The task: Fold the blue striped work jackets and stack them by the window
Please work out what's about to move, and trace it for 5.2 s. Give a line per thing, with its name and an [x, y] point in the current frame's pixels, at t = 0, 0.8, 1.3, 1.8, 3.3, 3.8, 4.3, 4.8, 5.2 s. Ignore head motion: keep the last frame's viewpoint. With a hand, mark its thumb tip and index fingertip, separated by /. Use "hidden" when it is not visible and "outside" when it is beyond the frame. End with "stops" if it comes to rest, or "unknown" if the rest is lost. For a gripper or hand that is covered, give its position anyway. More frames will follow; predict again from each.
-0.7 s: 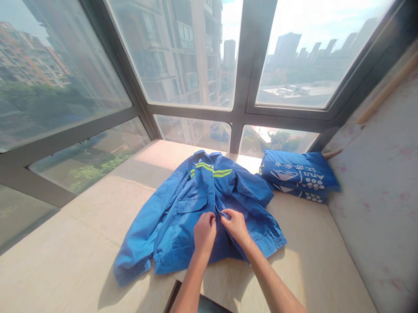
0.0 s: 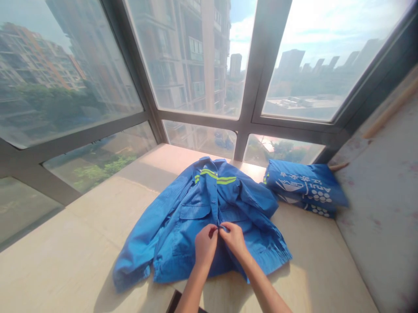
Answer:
left hand: [216, 231]/[219, 232] [219, 227]/[219, 229] [217, 227]/[217, 230] [217, 227]/[217, 229] [220, 210]/[219, 209] [209, 213]/[208, 210] [210, 212]/[208, 209] stops
right hand: [222, 229]/[217, 228] [224, 237]/[215, 228] [222, 231]/[218, 230] [221, 226]/[219, 230] [222, 224]/[219, 221] [224, 213]/[222, 211] [229, 211]/[227, 211] [224, 213]/[223, 208] [225, 206]/[223, 209]

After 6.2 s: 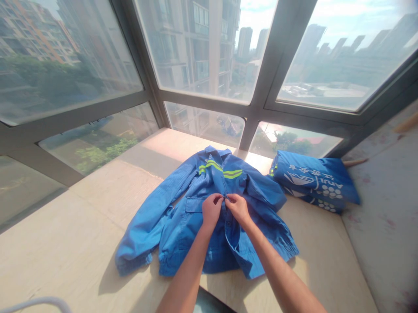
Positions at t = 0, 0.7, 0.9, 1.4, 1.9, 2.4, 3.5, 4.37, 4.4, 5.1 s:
blue work jacket with yellow stripes: [219, 212] [220, 212] [220, 212] [219, 212] [219, 212] [220, 212] [220, 212] [218, 235] [218, 235] [213, 235]
left hand: [221, 199]/[223, 197] [223, 200]/[225, 199] [222, 199]/[225, 199] [221, 199]/[223, 198] [224, 198]/[223, 198] [222, 198]/[223, 199] [223, 198]/[224, 198] [214, 212]/[216, 206] [215, 207]/[218, 201] [206, 205]/[208, 204]
right hand: [226, 200]/[224, 196] [226, 199]/[225, 196] [226, 201]/[223, 197] [228, 199]/[222, 197] [224, 200]/[221, 200] [224, 201]/[221, 201] [227, 197]/[227, 196] [229, 214]/[224, 209] [229, 211]/[223, 205] [230, 201]/[227, 201]

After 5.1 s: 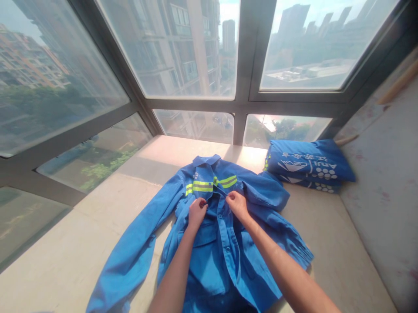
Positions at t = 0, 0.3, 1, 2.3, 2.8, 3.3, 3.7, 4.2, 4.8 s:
left hand: [205, 205]/[207, 203] [207, 202]/[210, 199] [208, 198]/[210, 198] [212, 199]/[214, 197] unknown
right hand: [228, 198]/[226, 198] [220, 198]/[218, 196] [220, 200]/[215, 197] [216, 199]/[215, 195] [217, 201]/[213, 200] [216, 201]/[214, 200] [216, 199]/[215, 200] [216, 197]/[217, 203] [215, 188]/[213, 187]

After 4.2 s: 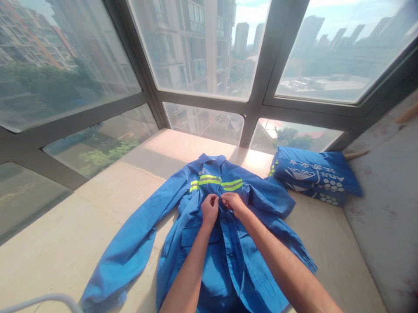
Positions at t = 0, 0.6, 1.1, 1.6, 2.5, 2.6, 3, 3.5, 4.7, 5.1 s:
left hand: [217, 198]/[218, 198] [214, 183]/[216, 177] [203, 186]/[205, 184] [209, 187]/[211, 185] [207, 176]/[207, 177] [210, 175]/[209, 176] [212, 176]/[213, 176] [215, 179]/[217, 178] [214, 181]/[216, 182] [215, 181]/[215, 182]
right hand: [221, 196]/[221, 202] [219, 187]/[217, 186] [224, 186]/[222, 188] [220, 187]/[218, 188] [224, 177]/[222, 177] unknown

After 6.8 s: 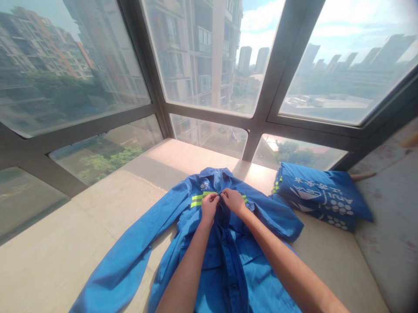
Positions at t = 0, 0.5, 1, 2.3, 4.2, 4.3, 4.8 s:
blue work jacket with yellow stripes: [221, 250] [221, 249] [222, 249] [219, 246] [223, 247] [223, 249] [224, 258]
left hand: [220, 196]/[219, 196] [223, 198]/[219, 195] [225, 197]/[224, 196] [215, 191]/[218, 191] [214, 183]/[211, 180] [216, 186]/[213, 182] [211, 241]/[211, 226]
right hand: [222, 194]/[222, 197] [224, 194]/[224, 194] [226, 188]/[225, 191] [222, 189]/[225, 187] outside/[241, 280] [246, 312]/[245, 277] outside/[246, 295]

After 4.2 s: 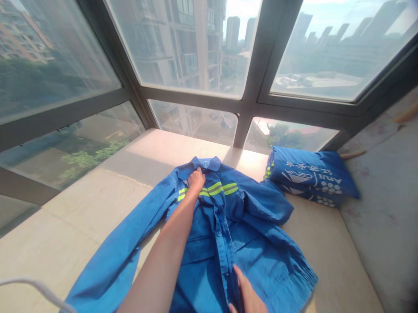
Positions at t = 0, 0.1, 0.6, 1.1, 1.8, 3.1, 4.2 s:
blue work jacket with yellow stripes: [216, 239] [216, 242] [217, 251] [217, 246] [214, 245] [216, 243] [215, 246]
left hand: [204, 175]/[201, 172] [206, 177]/[202, 173] [203, 235]/[202, 219] [203, 223]/[201, 209] [200, 220]/[206, 209] [203, 221]/[202, 208] [206, 241]/[203, 222]
right hand: [236, 302]/[235, 269] [240, 298]/[238, 267] outside/[240, 286] [254, 312]/[234, 292] outside/[232, 311] [255, 274]/[247, 261] [237, 241]/[237, 232]

